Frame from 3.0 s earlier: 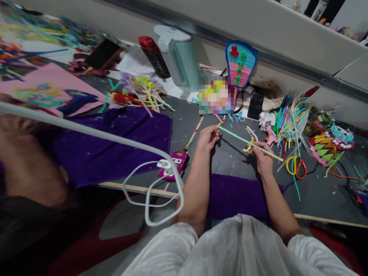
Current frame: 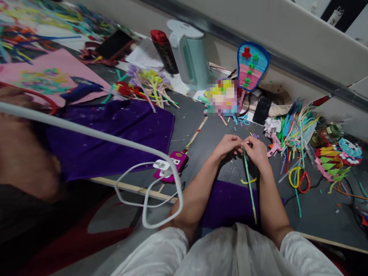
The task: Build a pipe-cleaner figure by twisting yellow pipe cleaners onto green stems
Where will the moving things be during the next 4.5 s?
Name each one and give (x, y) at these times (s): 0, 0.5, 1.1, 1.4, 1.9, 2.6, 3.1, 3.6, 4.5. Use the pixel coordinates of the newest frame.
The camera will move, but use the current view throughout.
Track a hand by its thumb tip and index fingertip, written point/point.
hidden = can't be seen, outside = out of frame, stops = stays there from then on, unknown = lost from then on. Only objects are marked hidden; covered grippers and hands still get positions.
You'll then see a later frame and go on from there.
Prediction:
green pipe-cleaner stem with yellow crosspieces: (250, 183) (250, 183) (250, 181) (250, 181) (252, 182) (254, 179) stops
left hand: (244, 144)/(243, 145) (244, 145)/(244, 146) (243, 145)/(243, 145) (246, 144)/(244, 146) (249, 147)/(247, 146) (249, 142)/(249, 141) (252, 140)/(250, 139) (252, 140)/(249, 139) (250, 141)/(249, 142)
right hand: (243, 143)/(243, 145) (245, 142)/(245, 143) (246, 142)/(246, 142) (246, 143)/(246, 144) (248, 142)/(247, 144) (254, 138)/(253, 139) (258, 135)/(257, 137) (257, 134)/(255, 136) (254, 135)/(254, 138)

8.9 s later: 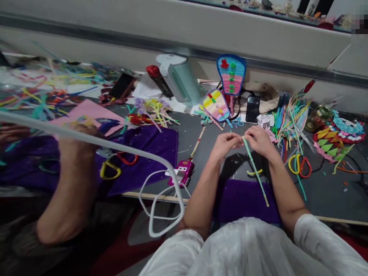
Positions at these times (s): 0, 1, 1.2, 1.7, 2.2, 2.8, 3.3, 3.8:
short pale peach pipe cleaner: (243, 139) (243, 130) (244, 132) (246, 131) (247, 134) (244, 132) (247, 135) (247, 136)
left hand: (244, 138)/(242, 139) (247, 135)/(244, 130) (248, 135)/(245, 133) (248, 130)/(247, 133) (250, 132)/(248, 138) (247, 133)/(246, 137) stops

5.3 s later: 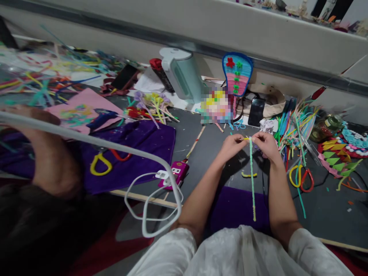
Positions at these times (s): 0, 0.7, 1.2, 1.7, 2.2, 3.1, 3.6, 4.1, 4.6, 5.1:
left hand: (249, 141)/(245, 147) (245, 141)/(245, 142) (248, 140)/(246, 141) (248, 141)/(248, 139) (248, 137)/(248, 140) (249, 143)/(248, 145) (249, 143)/(247, 146) (252, 143)/(250, 143) (245, 140)/(243, 140) (243, 140)/(242, 142)

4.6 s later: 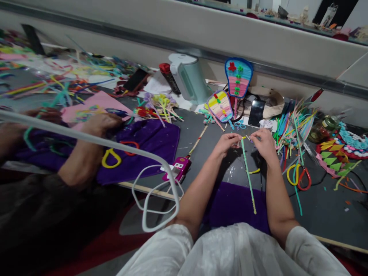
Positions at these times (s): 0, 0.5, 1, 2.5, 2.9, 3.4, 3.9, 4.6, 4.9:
short pale peach pipe cleaner: (248, 138) (246, 137) (241, 138) (248, 138) (250, 139) (255, 136) (255, 136) (252, 138) (252, 137)
left hand: (243, 138)/(242, 139) (242, 138)/(241, 141) (242, 137)/(240, 140) (250, 139)/(248, 142) (252, 141)/(249, 141) (250, 141)/(249, 140) (250, 139)/(248, 138) stops
right hand: (252, 136)/(251, 138) (247, 141)/(247, 141) (243, 141)/(241, 140) (251, 136)/(251, 138) (252, 136)/(252, 137) (255, 133)/(256, 134) (255, 134)/(256, 135) stops

